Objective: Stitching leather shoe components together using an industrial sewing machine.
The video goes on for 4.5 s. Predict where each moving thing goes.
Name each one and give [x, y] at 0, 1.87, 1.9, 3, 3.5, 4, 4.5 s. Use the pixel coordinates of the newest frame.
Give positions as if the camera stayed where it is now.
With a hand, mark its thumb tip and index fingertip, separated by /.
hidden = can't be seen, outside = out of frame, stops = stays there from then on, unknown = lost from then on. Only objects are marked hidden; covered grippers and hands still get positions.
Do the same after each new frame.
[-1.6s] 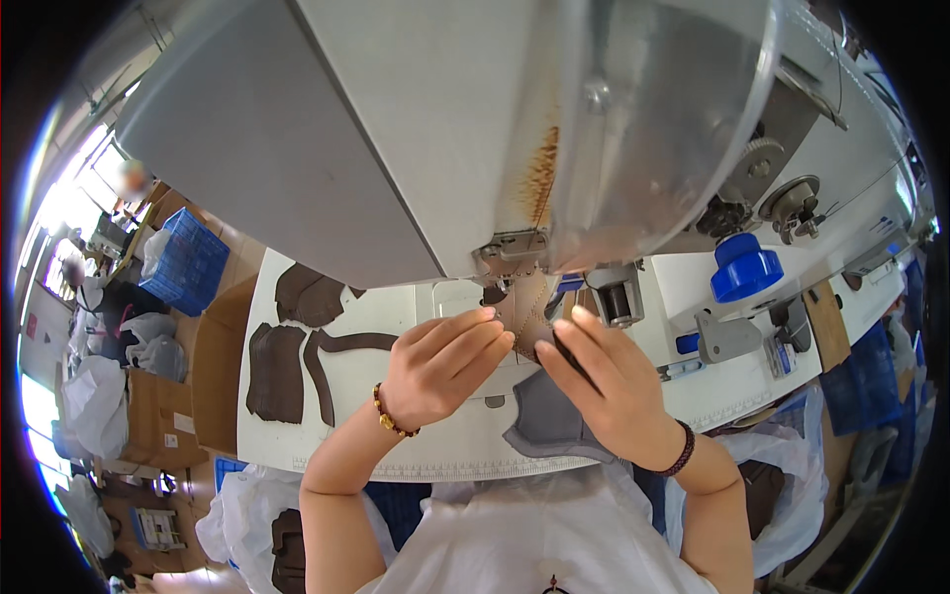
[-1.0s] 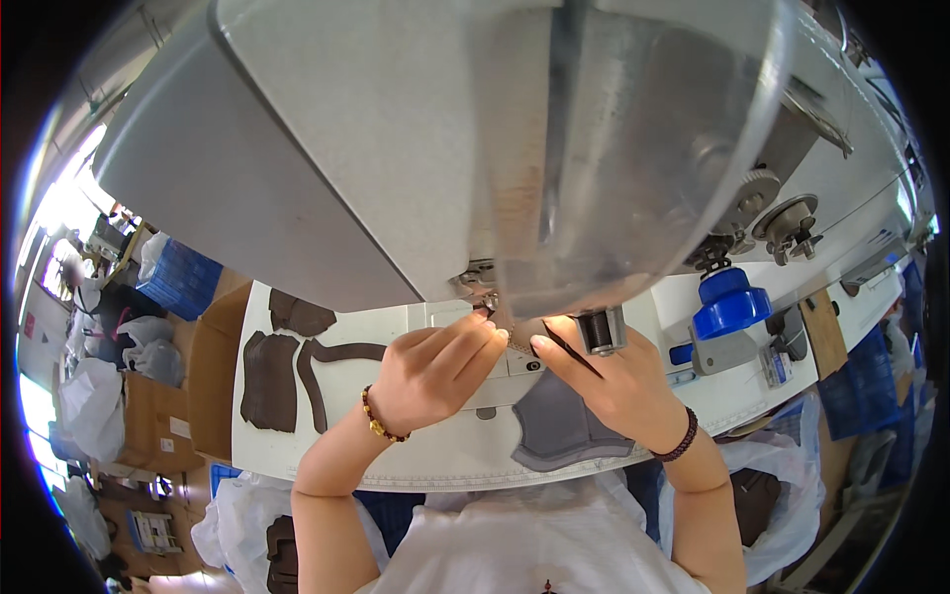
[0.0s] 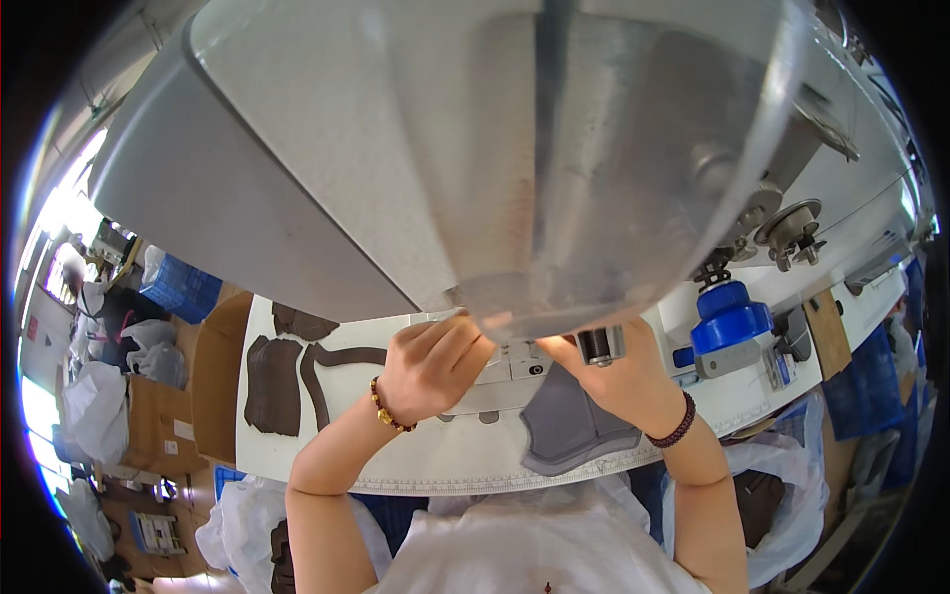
brown leather boot upper with zipper and grey lining: [564, 389] [504, 462] [504, 456] [493, 447] [491, 437] [489, 440] [497, 448]
left hand: [475, 352]/[477, 346] [504, 449]/[471, 454] [496, 453]/[456, 452] [462, 453]/[467, 411] [461, 439]/[463, 406] [433, 513]/[454, 453] [442, 482]/[455, 459]
right hand: [553, 347]/[546, 329] [621, 402]/[644, 334] [615, 403]/[627, 338] [594, 416]/[608, 385] [588, 409]/[602, 379] [593, 406]/[612, 377] [599, 415]/[616, 384]

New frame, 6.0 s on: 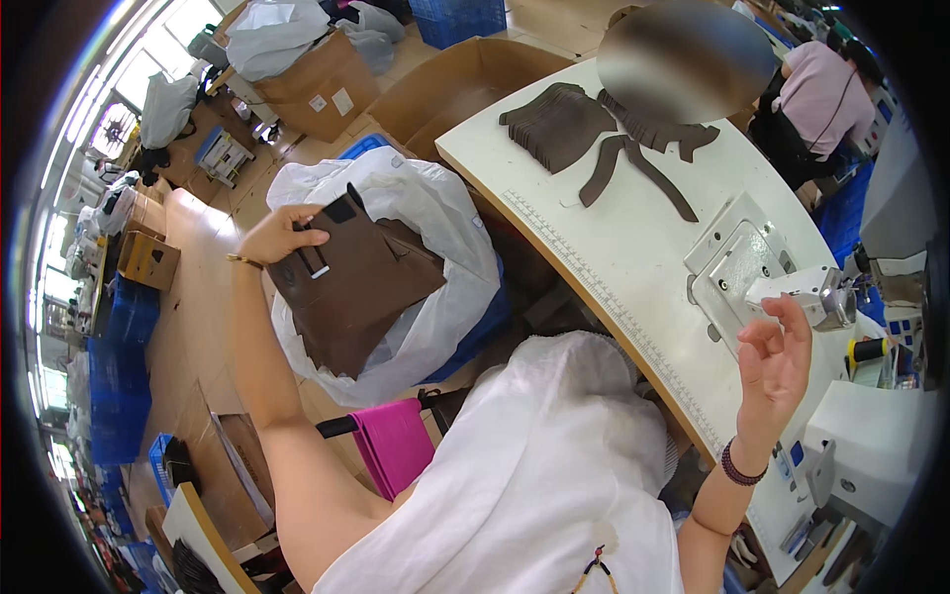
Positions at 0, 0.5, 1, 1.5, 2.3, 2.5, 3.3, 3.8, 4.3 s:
brown leather boot upper with zipper and grey lining: [353, 285] [374, 254] [377, 236] stops
brown leather boot upper with round badge: outside outside outside outside outside outside [682, 590] [703, 583] outside
curved brown leather strip: [661, 180] [661, 180] [661, 180] [661, 180] [661, 180] [661, 180] [661, 180] [661, 180] [679, 184]
left hand: [325, 245]/[335, 220] [382, 301]/[381, 236] [437, 370]/[408, 359] [543, 319]/[535, 302] [552, 329]/[552, 322] [575, 350]/[574, 343] [642, 394]/[659, 402] [664, 352]/[692, 363] [682, 202]/[684, 197]
right hand: [744, 347]/[782, 293] [715, 368]/[738, 331] [726, 458]/[741, 442] outside [610, 562]/[626, 571] [614, 588]/outside [656, 588]/outside [665, 585]/outside outside

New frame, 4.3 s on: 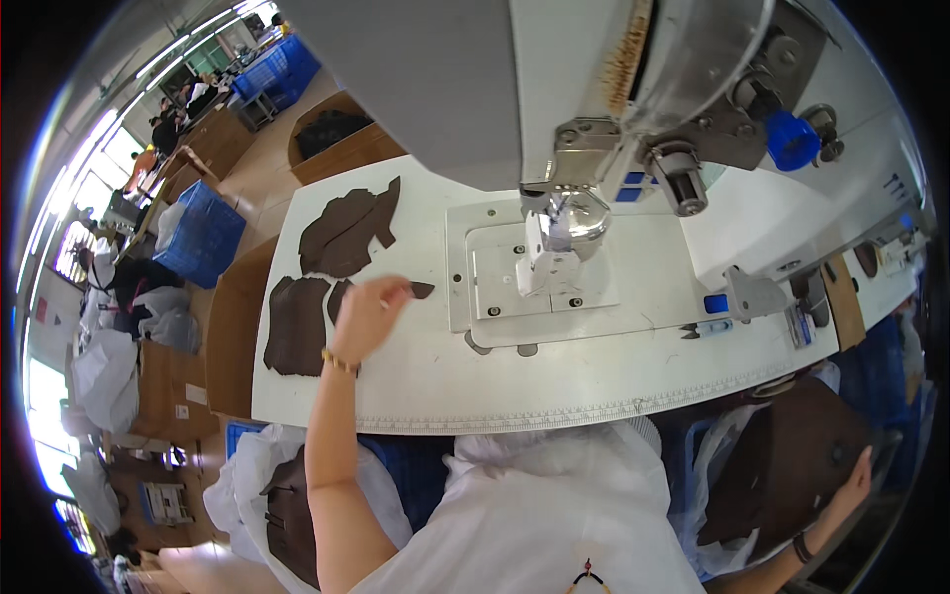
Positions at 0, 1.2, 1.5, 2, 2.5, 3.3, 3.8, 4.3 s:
brown leather boot upper with round badge: [787, 460] [612, 320] [619, 319] [621, 312] [620, 317] [616, 310] [618, 300] [625, 282]
curved brown leather strip: [389, 288] [516, 341] [532, 336] [527, 323] [526, 329] [524, 316] [524, 311] [530, 305]
left hand: [407, 294]/[407, 285] [551, 310]/[566, 296] [540, 296]/[564, 279] [541, 293]/[565, 271] [544, 289]/[564, 268] [535, 273]/[554, 254] [540, 274]/[558, 245] [539, 264]/[558, 241]
right hand: [868, 453]/[865, 446] [647, 229]/[626, 230] [616, 257]/[601, 225] [616, 250]/[601, 205] [667, 210]/[620, 208] [638, 237]/[615, 229] [639, 230]/[617, 218] [643, 219]/[626, 194]

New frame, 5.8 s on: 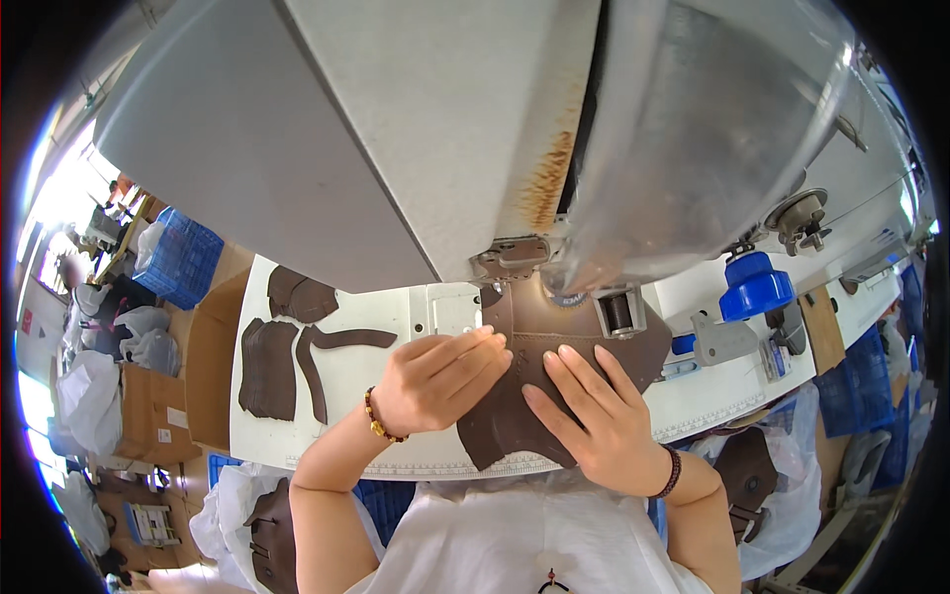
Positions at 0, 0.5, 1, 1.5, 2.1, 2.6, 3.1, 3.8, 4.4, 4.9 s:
brown leather boot upper with round badge: [557, 364] [551, 356] [547, 343] [546, 328] [543, 326] [544, 315] [543, 311] [533, 307] [535, 316] [561, 303]
curved brown leather strip: [482, 379] [486, 365] [488, 350] [493, 338] [498, 339] [506, 327] [511, 318] [496, 311] [498, 313] [524, 284]
left hand: [485, 365]/[500, 357] [485, 338]/[502, 324] [483, 332]/[508, 305] [472, 343]/[497, 315] [484, 351]/[499, 340] [483, 334]/[500, 322] [484, 330]/[507, 309] [500, 349]/[523, 339] [511, 354]/[530, 341] [526, 334]/[534, 318]
right hand: [561, 424]/[540, 390] [580, 386]/[545, 352] [577, 367]/[541, 334] [559, 368]/[544, 342] [560, 371]/[542, 344] [579, 348]/[541, 326] [584, 325]/[534, 299] [570, 319]/[538, 304] [577, 314]/[547, 314] [593, 292]/[565, 287]

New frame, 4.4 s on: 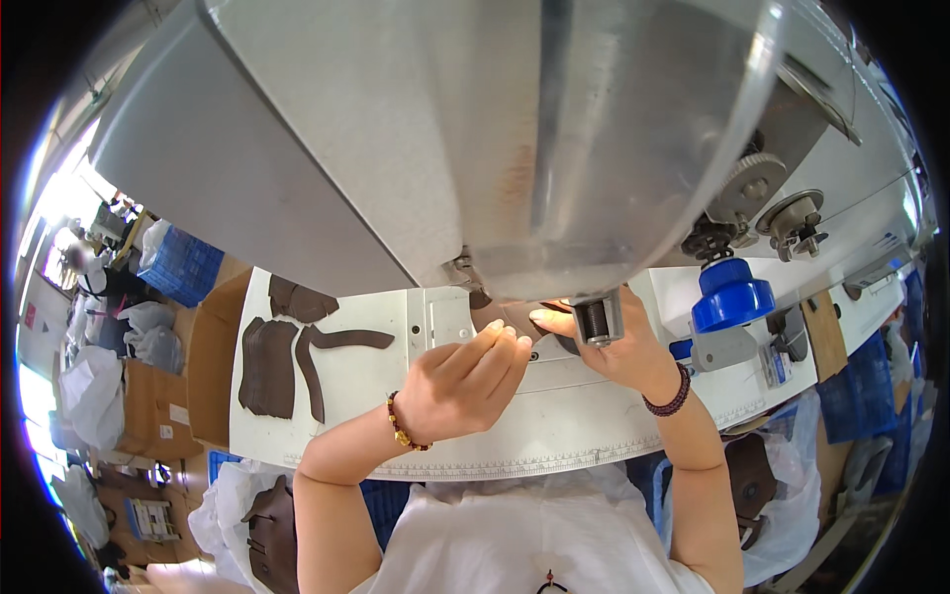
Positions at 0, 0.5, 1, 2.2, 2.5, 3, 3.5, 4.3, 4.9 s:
brown leather boot upper with round badge: [527, 318] [554, 305] [542, 303] [531, 310] [534, 310] [551, 322] [558, 337] [600, 328] [609, 341]
curved brown leather strip: [490, 315] [517, 286] [504, 287] [499, 296] [500, 296] hidden hidden [547, 345] hidden
left hand: [503, 356]/[521, 343] [518, 336]/[526, 320] [504, 339]/[525, 321] [480, 330]/[496, 319] [476, 330]/[498, 308] [473, 313]/[489, 302] [471, 306]/[479, 299] [583, 394]/[580, 368] [545, 383]/[556, 376]
right hand: [570, 316]/[539, 316] [587, 294]/[558, 289] [589, 292]/[559, 286] [568, 329]/[530, 310] [565, 332]/[531, 309] [553, 328]/[546, 314] [556, 320]/[538, 311] [622, 365]/[610, 341] [623, 304]/[613, 277]

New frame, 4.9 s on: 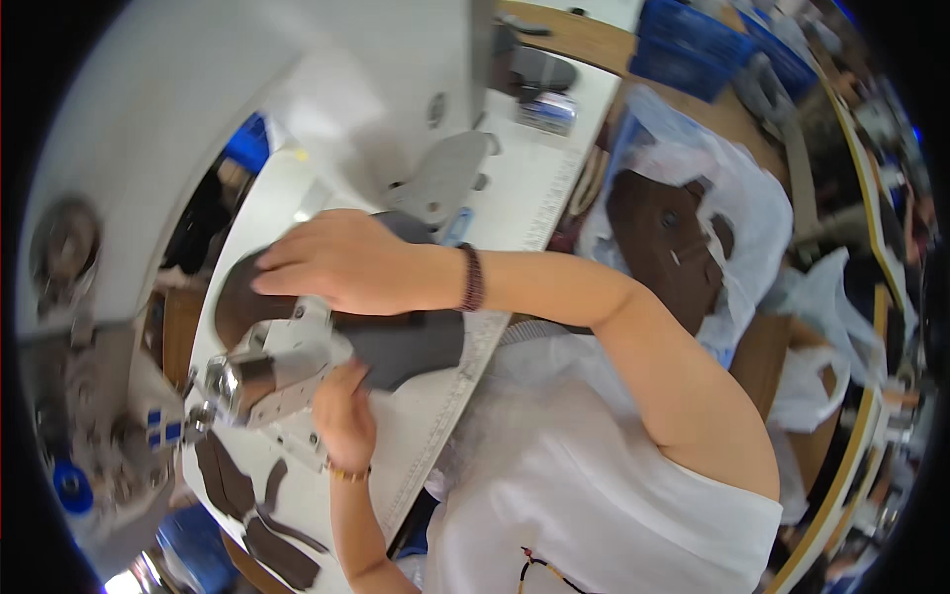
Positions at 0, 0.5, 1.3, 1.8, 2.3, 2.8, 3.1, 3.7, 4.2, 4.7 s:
brown leather boot upper with round badge: [349, 309] [319, 341] [302, 389] [300, 390] [306, 393] [311, 386] [304, 395] [304, 391] [307, 378] [339, 350]
curved brown leather strip: [292, 533] [292, 533] [264, 483] [221, 470] [265, 540] [253, 491] [258, 510] [252, 484] [227, 492] [229, 477]
left hand: [363, 383]/[363, 370] [288, 397]/[292, 402] [284, 476]/[274, 473] [256, 448]/[231, 440] [376, 499]/[321, 493] [309, 418]/[276, 400] [285, 436]/[266, 424] [284, 430]/[269, 422] [272, 436]/[252, 414] [270, 431]/[253, 407]
right hand: [307, 284]/[267, 289] [292, 353]/[269, 286] [247, 345]/[241, 319] [240, 345]/[226, 303] [254, 346]/[238, 311] [249, 343]/[229, 304] [249, 347]/[223, 299] [255, 340]/[233, 304] [278, 324]/[258, 308] [287, 274]/[286, 278]

